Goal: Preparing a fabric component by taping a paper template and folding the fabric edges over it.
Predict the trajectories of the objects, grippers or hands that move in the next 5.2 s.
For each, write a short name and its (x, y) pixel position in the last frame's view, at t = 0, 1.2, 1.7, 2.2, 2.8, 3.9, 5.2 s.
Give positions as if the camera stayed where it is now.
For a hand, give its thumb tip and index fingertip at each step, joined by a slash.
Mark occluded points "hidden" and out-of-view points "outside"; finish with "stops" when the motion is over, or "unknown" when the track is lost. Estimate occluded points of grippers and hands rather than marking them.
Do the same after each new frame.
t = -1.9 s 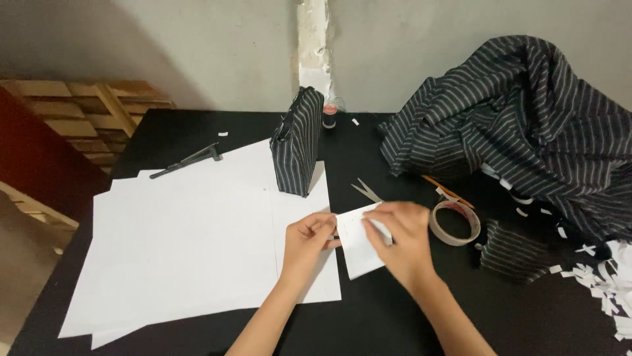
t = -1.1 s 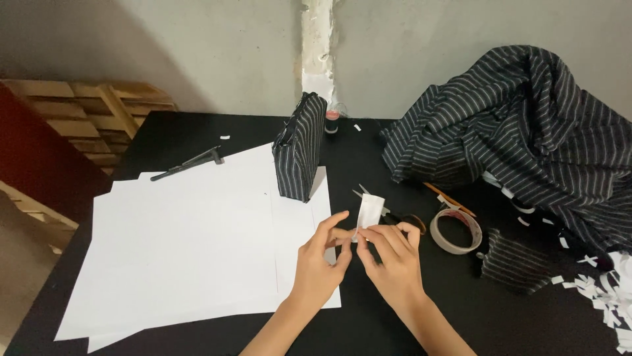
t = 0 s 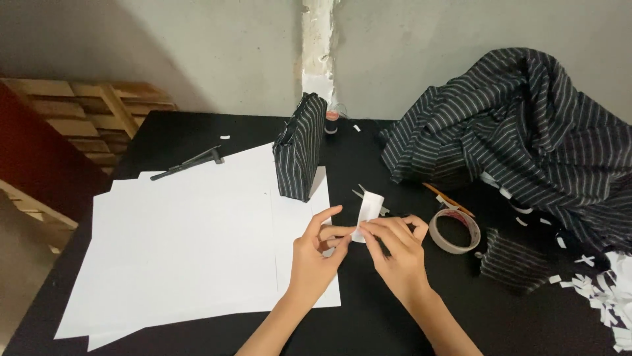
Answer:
small white paper template: (367, 215) (383, 221) (369, 240) (361, 256) (354, 254) (358, 227) (355, 247)
left hand: (349, 239)/(342, 209) (337, 227)/(335, 209) (347, 231)/(345, 227) (357, 243)/(361, 232) (349, 242)/(358, 238) (325, 227)/(327, 219) (346, 236)/(350, 231)
right hand: (362, 230)/(361, 229) (404, 208)/(400, 210) (382, 221)/(381, 217) (361, 233)/(361, 230) (359, 239)/(358, 236) (454, 201)/(449, 200) (360, 229)/(362, 223)

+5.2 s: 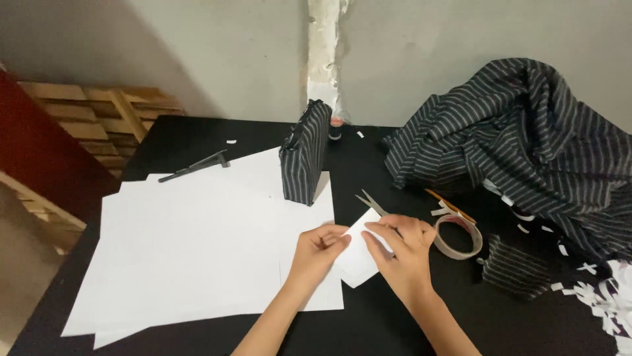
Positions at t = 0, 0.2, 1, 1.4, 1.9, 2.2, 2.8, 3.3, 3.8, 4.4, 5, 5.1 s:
small white paper template: (359, 249) (358, 257) (365, 252) (365, 238) (372, 241) (359, 252) (356, 266) (358, 265) (354, 270) stops
white tape backing strip: hidden hidden (374, 225) (450, 207) (453, 226) stops
left hand: (350, 238)/(354, 233) (356, 244)/(359, 237) (355, 246)/(361, 241) (343, 238)/(344, 231) (352, 245)/(350, 239) (356, 237)/(356, 229) (359, 246)/(365, 242) (358, 246)/(364, 241) (360, 248)/(364, 244) stops
right hand: (364, 231)/(366, 225) (361, 237)/(361, 234) (390, 229)/(387, 233) (460, 200)/(461, 202) (408, 210)/(402, 200) (376, 229)/(378, 217) (366, 239)/(367, 239) (365, 241)/(365, 241) (369, 240)/(366, 244) (370, 243)/(366, 245) (363, 245)/(360, 243) (363, 245)/(361, 244)

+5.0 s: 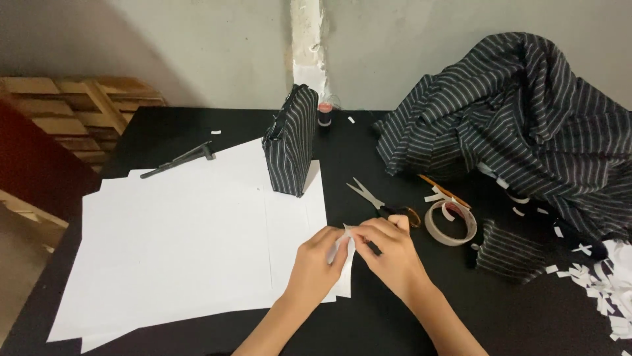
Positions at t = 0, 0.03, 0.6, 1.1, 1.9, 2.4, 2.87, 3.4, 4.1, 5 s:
small white paper template: (345, 259) (344, 260) (345, 254) (344, 252) (344, 249) (343, 245) (344, 247) (341, 235) (357, 238) (361, 214)
left hand: (348, 239)/(351, 233) (348, 240)/(351, 233) (346, 242)/(348, 239) (343, 243)/(347, 237) (347, 242)/(351, 238) (346, 239)/(351, 228) (348, 240)/(353, 233) (328, 223)/(323, 221) (340, 229)/(342, 212) (349, 236)/(355, 229)
right hand: (354, 235)/(352, 233) (355, 234)/(352, 234) (356, 234)/(354, 240) (354, 235)/(351, 238) (357, 231)/(355, 234) (350, 234)/(349, 227) (359, 230)/(357, 234) (457, 186)/(453, 187) (370, 221)/(362, 210) (353, 229)/(353, 227)

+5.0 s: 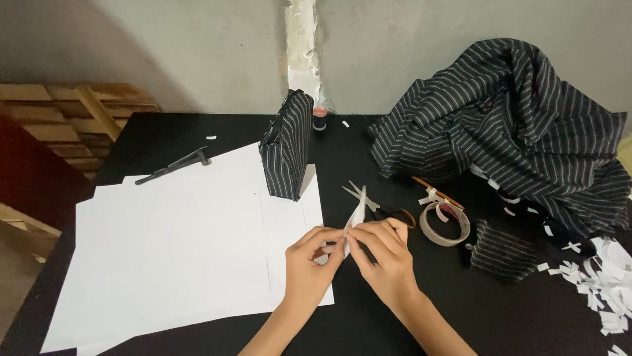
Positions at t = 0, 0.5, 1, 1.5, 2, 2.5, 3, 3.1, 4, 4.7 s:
small white paper template: (355, 220) (356, 219) (360, 219) (361, 221) (358, 215) (366, 227) (353, 225) (354, 227) (355, 241) (341, 207)
small striped fabric piece: (504, 252) (504, 252) (504, 252) (504, 252) (504, 252) (504, 252) (504, 252) (504, 252) (514, 257) (384, 321)
left hand: (344, 242)/(349, 234) (348, 245)/(353, 240) (346, 246)/(351, 244) (345, 244)/(351, 241) (319, 227)/(321, 221) (327, 228)/(329, 228) (318, 227)/(319, 224) (318, 229)/(319, 225) (338, 244)/(342, 233) (315, 223)/(315, 213)
right hand: (347, 234)/(348, 232) (350, 235)/(349, 237) (349, 237)/(349, 239) (351, 236)/(351, 238) (474, 189)/(461, 191) (433, 187)/(413, 190) (394, 213)/(381, 218) (390, 216)/(383, 220) (489, 278)/(503, 271) (383, 329)/(384, 296)

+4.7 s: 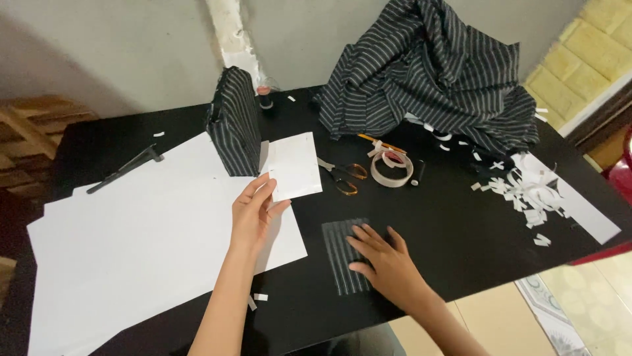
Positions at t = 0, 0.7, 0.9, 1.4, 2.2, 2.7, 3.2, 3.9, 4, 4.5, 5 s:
small white paper template: (292, 167) (335, 181) (405, 146) (366, 214) (355, 238) stops
small striped fabric piece: (348, 255) (337, 251) (337, 251) (349, 237) stops
left hand: (271, 185)/(270, 179) (314, 203)/(310, 193) (335, 228)/(326, 221) (363, 269)/(359, 232) (334, 268)/(336, 246) (338, 270)/(343, 240) (337, 267)/(341, 242) (337, 269)/(341, 242) (337, 266)/(339, 241) (353, 260)/(355, 236) (356, 245)/(354, 229)
right hand: (350, 265)/(347, 238) (367, 185)/(365, 183) (428, 162)/(425, 161) (389, 213)/(377, 217) (373, 233)/(375, 238) (373, 231)/(374, 236) (373, 229)/(376, 236) (372, 247)/(368, 242) (370, 252)/(364, 247) (368, 249)/(365, 248) (351, 211)/(342, 200)

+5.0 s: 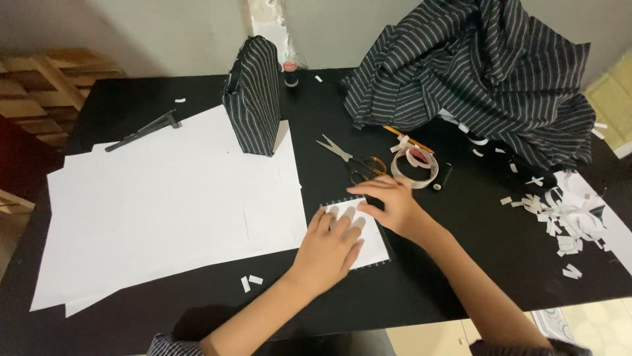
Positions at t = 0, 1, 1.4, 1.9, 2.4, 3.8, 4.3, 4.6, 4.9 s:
small white paper template: (357, 233) (353, 223) (349, 226) stops
left hand: (360, 243)/(361, 225) (346, 232)/(349, 222) (343, 273)/(343, 256) (346, 284)/(342, 264) (344, 282)/(339, 263) (317, 202)/(313, 194) (323, 208)/(320, 199) stops
right hand: (360, 206)/(352, 192) (349, 209)/(344, 191) (346, 211)/(343, 191) (345, 210)/(343, 189) (344, 210)/(343, 189) (343, 210)/(331, 184) (342, 210)/(329, 186) (345, 210)/(327, 187) (343, 210)/(332, 196)

